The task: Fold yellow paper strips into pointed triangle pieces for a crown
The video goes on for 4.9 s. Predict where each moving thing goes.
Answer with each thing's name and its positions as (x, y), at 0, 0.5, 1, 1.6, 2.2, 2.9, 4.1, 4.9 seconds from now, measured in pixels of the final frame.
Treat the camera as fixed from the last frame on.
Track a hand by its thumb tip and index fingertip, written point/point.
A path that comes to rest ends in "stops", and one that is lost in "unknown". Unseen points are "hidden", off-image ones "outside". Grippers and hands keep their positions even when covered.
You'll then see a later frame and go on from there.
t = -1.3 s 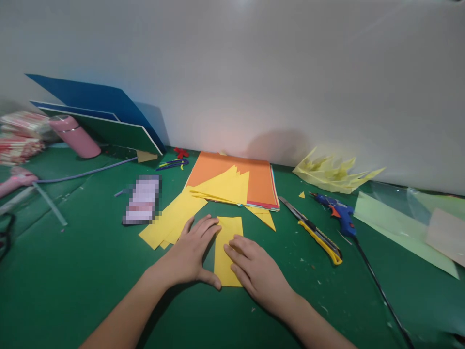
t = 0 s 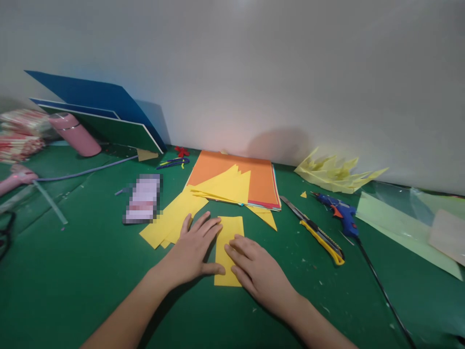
yellow paper sheet with fold creases: (229, 252) (229, 252) (229, 252) (232, 251) (231, 252) (229, 242) (228, 261) (233, 254)
left hand: (226, 272)/(224, 229) (225, 278)/(225, 228) (223, 278)/(226, 231) (223, 280)/(226, 229) (223, 278)/(227, 230) (226, 260)/(221, 223) (218, 232)/(220, 220) (229, 237)/(235, 242)
right hand: (235, 264)/(223, 249) (234, 266)/(222, 251) (233, 266)/(226, 249) (234, 279)/(237, 236) (239, 315)/(244, 298) (242, 252)/(233, 240) (243, 258)/(228, 263) (241, 245)/(250, 256)

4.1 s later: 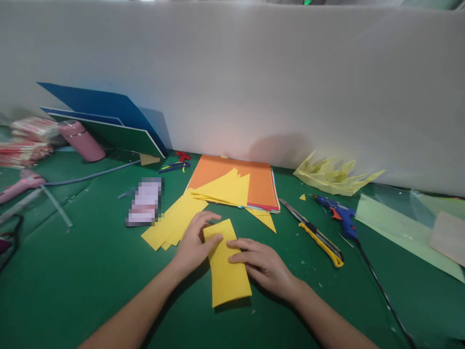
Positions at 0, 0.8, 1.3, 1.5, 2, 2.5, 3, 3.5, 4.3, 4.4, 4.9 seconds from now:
yellow paper sheet with fold creases: (227, 263) (233, 256) (236, 255) (238, 255) (235, 258) (229, 255) (234, 248) (234, 250) (223, 247) stops
left hand: (218, 234)/(220, 222) (228, 239)/(234, 244) (235, 245)/(231, 236) (235, 245)/(232, 237) (234, 239)/(230, 241) (232, 239)/(227, 240) (227, 237)/(226, 240) (227, 237)/(227, 237) (216, 231)/(215, 237) stops
right hand: (242, 260)/(227, 265) (240, 247)/(249, 258) (242, 246)/(243, 248) (242, 244)/(247, 252) (242, 246)/(247, 247) (241, 247)/(248, 248) (246, 242)/(247, 242) (249, 239)/(253, 245) (243, 241)/(236, 241) (241, 242)/(234, 241) (234, 271)/(225, 271)

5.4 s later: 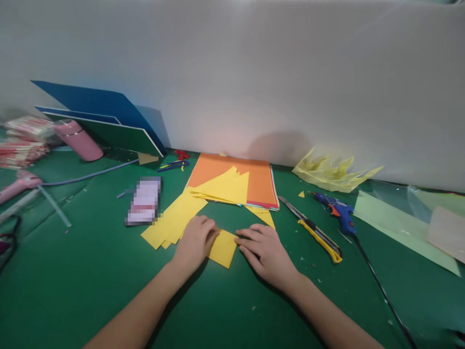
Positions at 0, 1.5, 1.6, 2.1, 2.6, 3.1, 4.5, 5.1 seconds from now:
yellow paper sheet with fold creases: (223, 248) (232, 240) (232, 237) (246, 241) (250, 268) (233, 246) (233, 251) (233, 251)
left hand: (216, 230)/(214, 237) (230, 241)/(222, 216) (231, 242)/(222, 216) (232, 246)/(233, 247) (258, 283)/(246, 248) (212, 241)/(215, 211) (231, 262)/(229, 232) (232, 262)/(232, 229)
right hand: (241, 247)/(232, 244) (240, 261)/(238, 235) (245, 247)/(240, 230) (259, 225)/(264, 235) (258, 242)/(262, 252) (252, 227)/(257, 229) (240, 243)/(235, 248) (241, 245)/(232, 247)

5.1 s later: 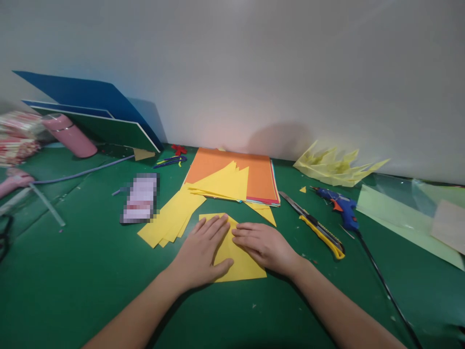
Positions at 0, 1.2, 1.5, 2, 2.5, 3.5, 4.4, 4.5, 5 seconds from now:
left hand: (231, 260)/(231, 226) (231, 259)/(232, 226) (232, 260)/(231, 226) (228, 241)/(230, 226) (228, 243)/(230, 231) (230, 239)/(230, 233) (226, 238)/(229, 233) (226, 238)/(229, 234) (223, 236)/(223, 229)
right hand: (240, 243)/(231, 244) (239, 248)/(229, 247) (239, 247)/(229, 247) (239, 247)/(228, 246) (238, 246)/(229, 246) (240, 230)/(229, 225) (250, 232)/(237, 234) (246, 233)/(233, 236) (244, 235)/(226, 225)

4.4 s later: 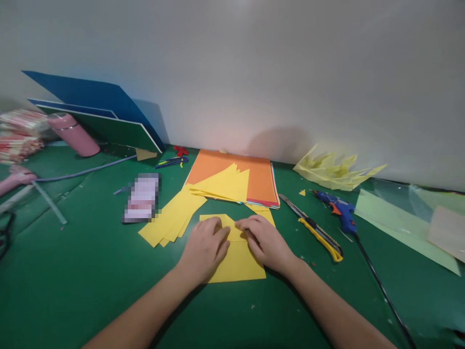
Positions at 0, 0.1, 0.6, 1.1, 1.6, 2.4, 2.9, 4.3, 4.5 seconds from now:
left hand: (227, 238)/(230, 234) (226, 238)/(229, 235) (223, 236)/(224, 230) (209, 226)/(208, 210) (225, 240)/(229, 247) (225, 239)/(228, 246) (216, 231)/(226, 223) (209, 236)/(198, 255) (215, 234)/(208, 246)
right hand: (250, 233)/(237, 235) (246, 234)/(233, 236) (244, 236)/(226, 226) (238, 238)/(225, 232) (239, 237)/(226, 232) (237, 241)/(226, 237) (236, 241)/(225, 239) stops

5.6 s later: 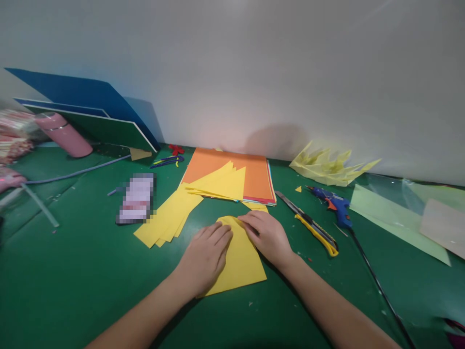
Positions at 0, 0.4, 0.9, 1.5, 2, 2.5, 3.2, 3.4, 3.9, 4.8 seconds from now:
left hand: (224, 246)/(235, 236) (223, 246)/(233, 237) (222, 246)/(232, 236) (222, 247)/(230, 226) (221, 247)/(229, 227) (219, 247)/(232, 228) stops
right hand: (244, 222)/(236, 222) (241, 229)/(236, 228) (241, 229)/(237, 229) (241, 230)/(238, 231) (241, 231)/(238, 231) (241, 230)/(237, 231) (242, 232)/(237, 233) (242, 232)/(236, 232) (243, 232)/(236, 233) (245, 231)/(225, 220)

